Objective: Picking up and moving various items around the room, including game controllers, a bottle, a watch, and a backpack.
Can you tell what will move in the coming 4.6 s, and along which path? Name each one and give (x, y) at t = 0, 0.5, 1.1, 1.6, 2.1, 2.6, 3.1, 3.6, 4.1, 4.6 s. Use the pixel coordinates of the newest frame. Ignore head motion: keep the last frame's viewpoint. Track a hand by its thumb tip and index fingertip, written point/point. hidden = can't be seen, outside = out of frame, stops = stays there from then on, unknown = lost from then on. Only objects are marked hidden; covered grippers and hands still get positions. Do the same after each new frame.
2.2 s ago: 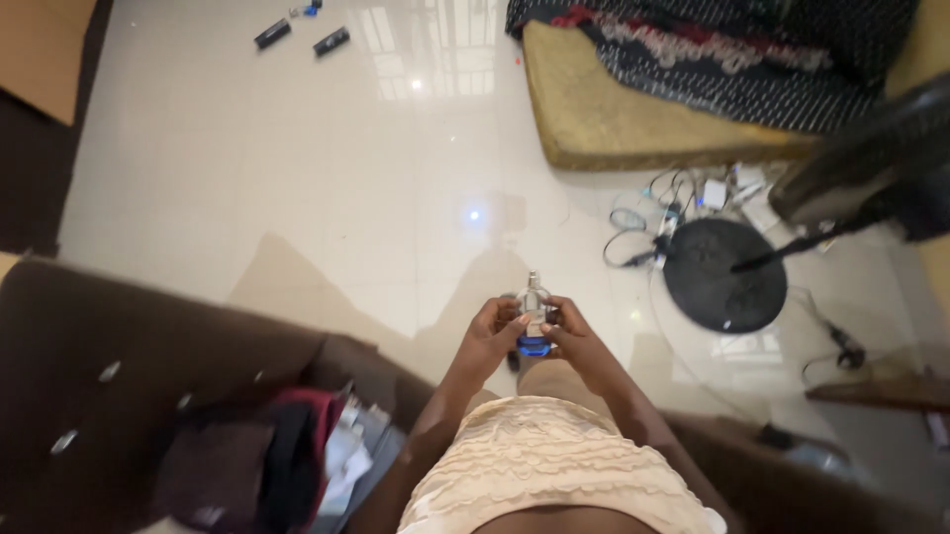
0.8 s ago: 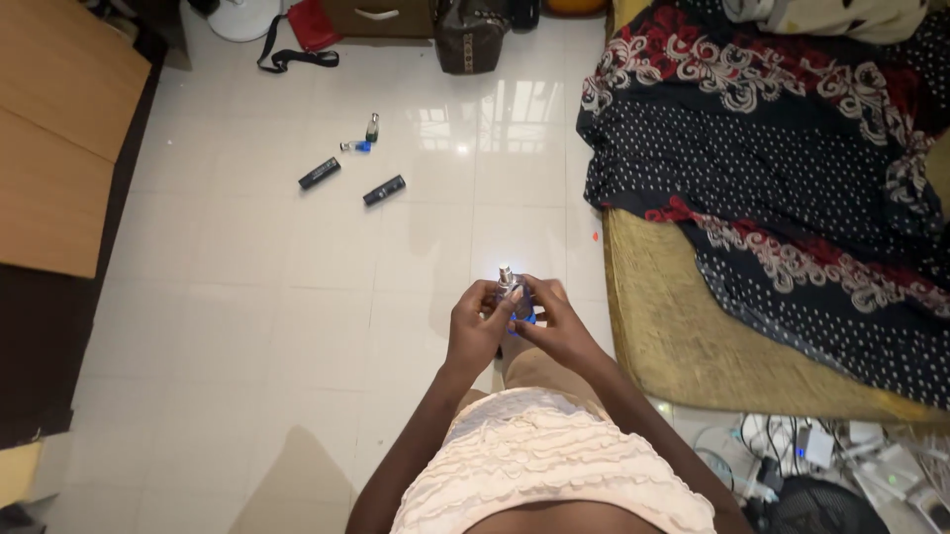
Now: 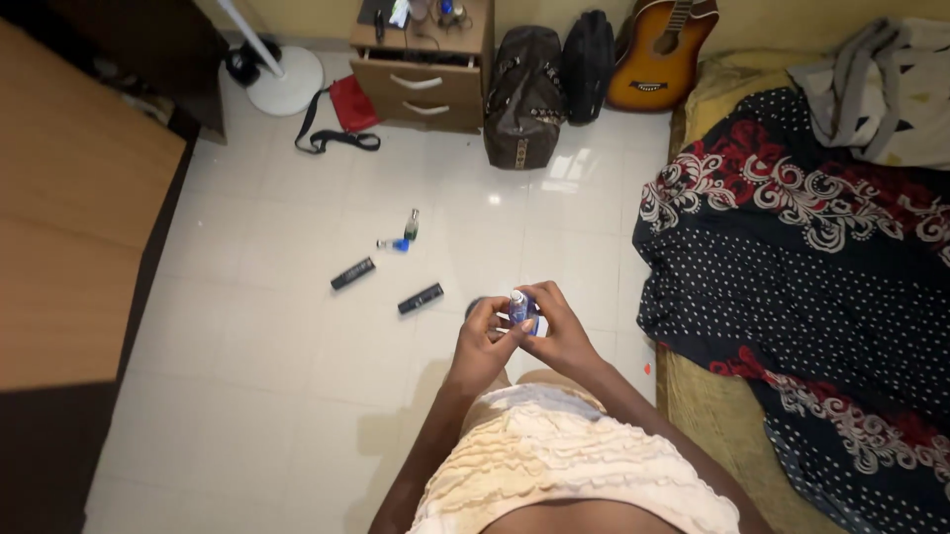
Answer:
clear and blue perfume bottle: (520, 309) (478, 105) outside outside outside outside stops
left hand: (527, 324)/(517, 305) (479, 97)/(475, 84) outside outside outside outside outside outside outside (432, 58)/(420, 77)
right hand: (514, 332)/(516, 290) (469, 116)/(471, 79) outside outside outside outside outside outside outside (418, 47)/(406, 53)

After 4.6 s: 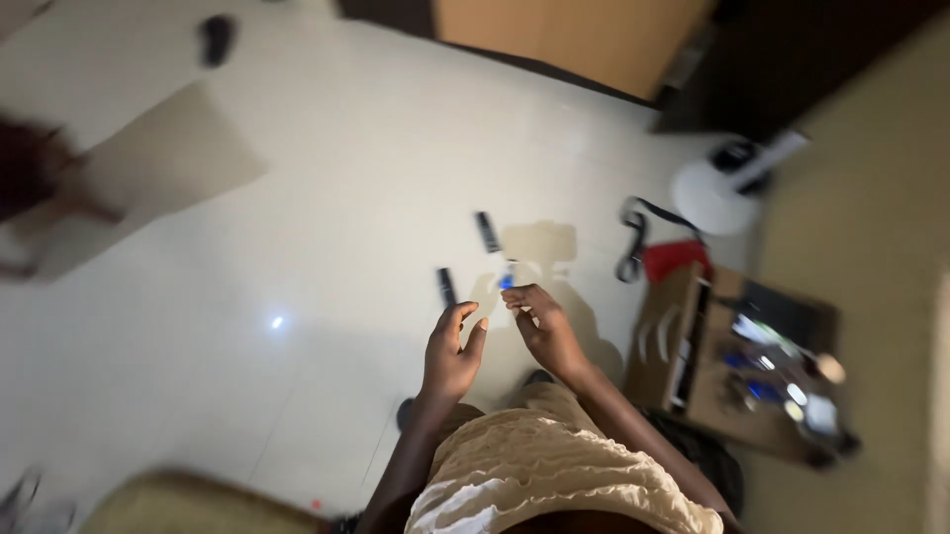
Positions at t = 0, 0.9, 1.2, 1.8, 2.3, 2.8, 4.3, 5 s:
left hand: (485, 322)/(474, 306) outside outside outside outside outside outside outside
right hand: (518, 312)/(505, 296) (38, 370)/(24, 368) outside outside outside outside outside outside

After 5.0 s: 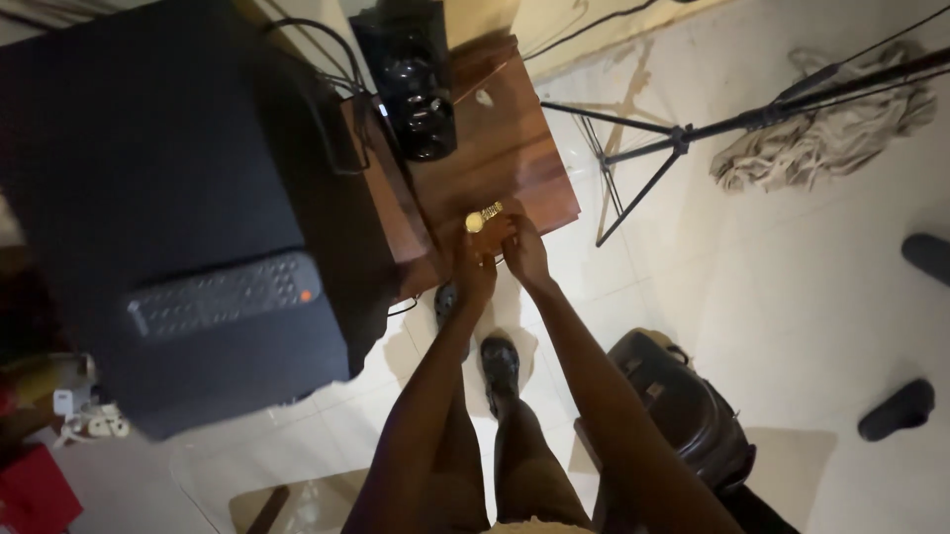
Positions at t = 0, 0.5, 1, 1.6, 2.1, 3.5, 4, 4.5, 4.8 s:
gold wristwatch: (481, 220) (473, 234) (533, 310) outside outside outside outside outside outside
left hand: (486, 251)/(468, 223) (469, 236)/(462, 230) (534, 308)/(530, 305) outside outside outside outside outside outside
right hand: (511, 236)/(509, 215) (485, 212)/(486, 200) (560, 330)/(561, 326) outside outside outside outside outside outside

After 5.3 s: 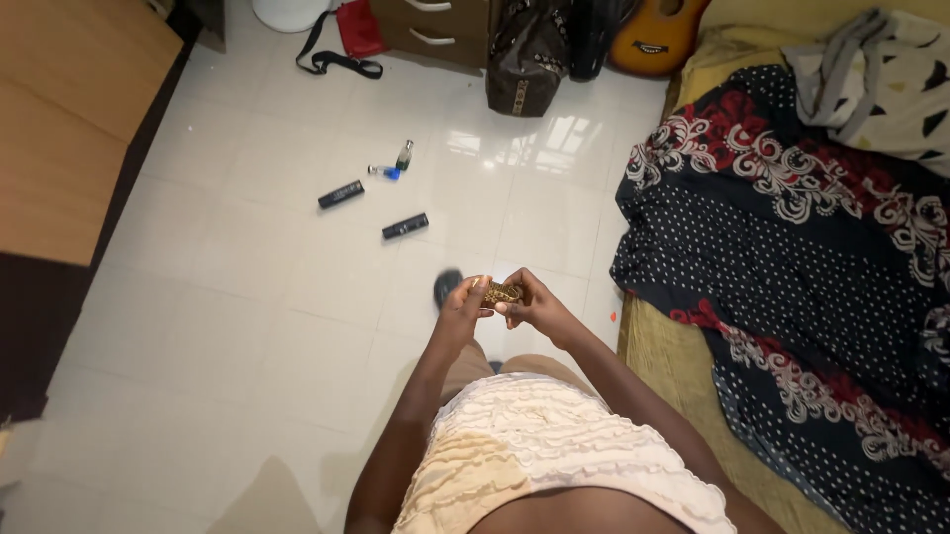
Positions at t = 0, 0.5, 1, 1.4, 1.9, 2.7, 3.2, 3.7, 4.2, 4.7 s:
gold wristwatch: (500, 294) (454, 94) outside outside outside outside outside stops
left hand: (482, 279)/(493, 281) (439, 70)/(449, 91) outside outside outside outside outside outside outside outside
right hand: (498, 305)/(505, 292) (446, 82)/(456, 83) outside outside outside outside outside outside outside outside

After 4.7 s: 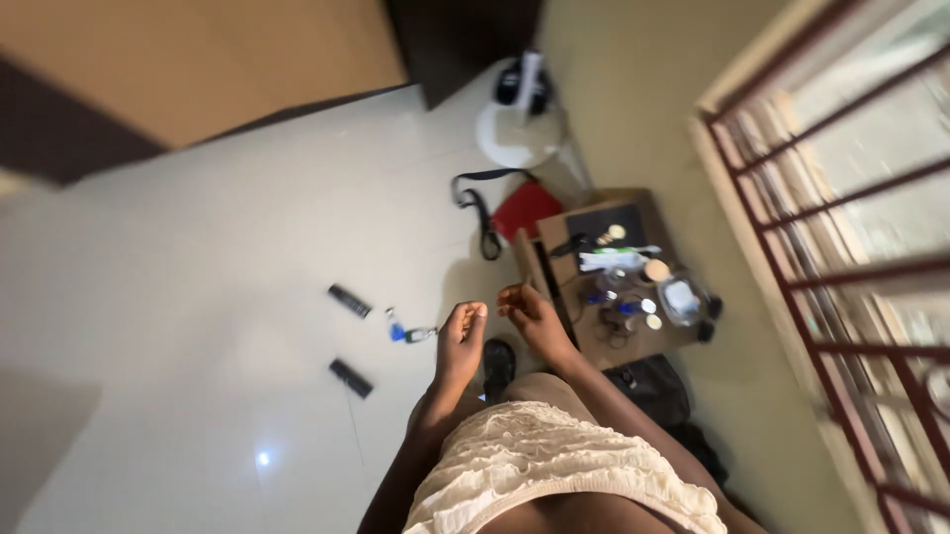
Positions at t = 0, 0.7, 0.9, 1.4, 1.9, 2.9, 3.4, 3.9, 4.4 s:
left hand: (483, 311)/(483, 309) outside outside outside outside outside outside outside outside
right hand: (509, 312)/(502, 299) outside outside outside outside outside outside outside outside

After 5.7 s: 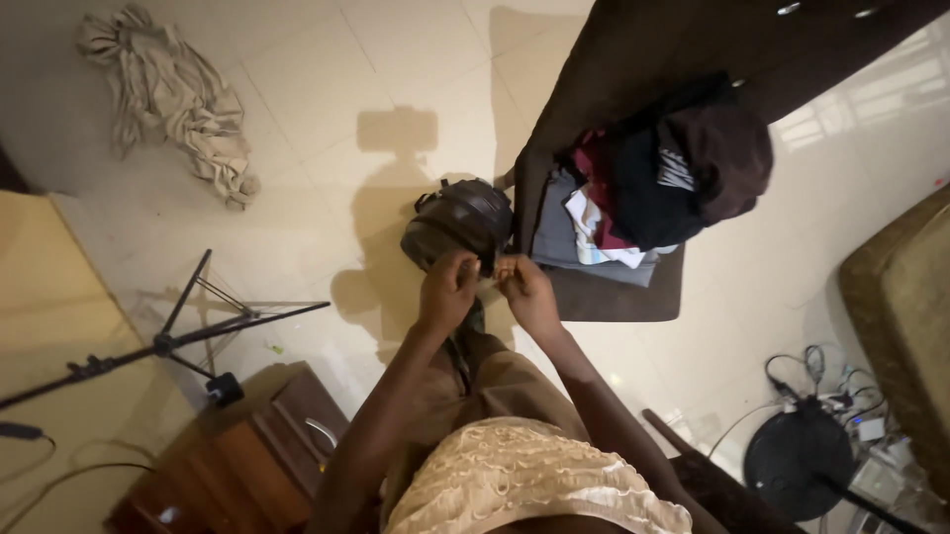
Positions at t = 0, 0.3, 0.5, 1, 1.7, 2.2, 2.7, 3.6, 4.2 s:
dark brown backpack: (459, 225) (459, 225) (459, 225) (461, 214) (408, 223) (357, 339) outside outside outside
left hand: (478, 263)/(472, 258) (482, 211)/(480, 205) (482, 193)/(484, 183) (474, 186)/(481, 175) (405, 235)/(399, 224) (334, 362)/(315, 361) outside outside outside
right hand: (502, 276)/(498, 264) (495, 216)/(492, 206) (493, 199)/(494, 187) (485, 208)/(498, 188) (425, 240)/(416, 221) (359, 350)/(335, 340) outside outside outside

